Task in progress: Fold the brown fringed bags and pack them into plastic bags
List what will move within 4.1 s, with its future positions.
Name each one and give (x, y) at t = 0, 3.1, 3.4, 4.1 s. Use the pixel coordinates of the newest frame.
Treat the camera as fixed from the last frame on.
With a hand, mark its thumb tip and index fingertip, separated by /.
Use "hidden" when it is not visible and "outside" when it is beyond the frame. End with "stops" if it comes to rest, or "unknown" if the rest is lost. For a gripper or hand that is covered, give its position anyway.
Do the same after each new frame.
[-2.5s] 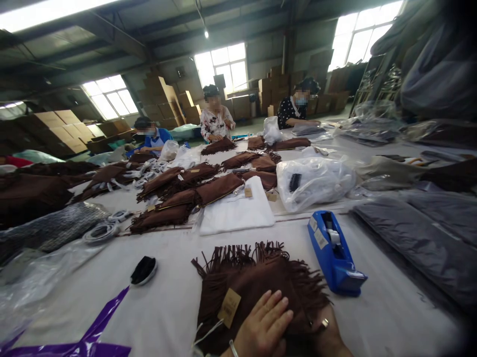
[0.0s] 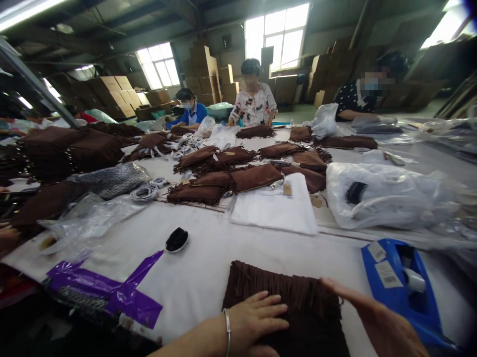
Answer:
translucent plastic bag: hidden (317, 225) (294, 231) (286, 223)
left hand: outside/(291, 328) (292, 234)/(296, 235) (270, 242)/(275, 239) (233, 239)/(233, 222)

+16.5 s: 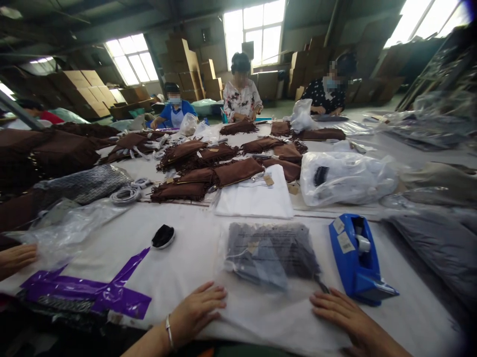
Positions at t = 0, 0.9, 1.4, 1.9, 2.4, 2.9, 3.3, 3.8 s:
brown fringed bag: (270, 252) (270, 275) (265, 271) (265, 273) (264, 275) stops
translucent plastic bag: (270, 273) (270, 280) (265, 276) (264, 279) (265, 280) (263, 280) stops
left hand: (216, 317)/(227, 305) (258, 273)/(256, 275) (256, 271)/(254, 274) (255, 271)/(253, 274) (255, 274)/(253, 275) (255, 275)/(254, 274) (222, 268)/(221, 271) (223, 269)/(223, 273)
right hand: (348, 334)/(319, 313) (329, 293)/(327, 300) (395, 283)/(379, 278) (396, 285)/(397, 272) unknown

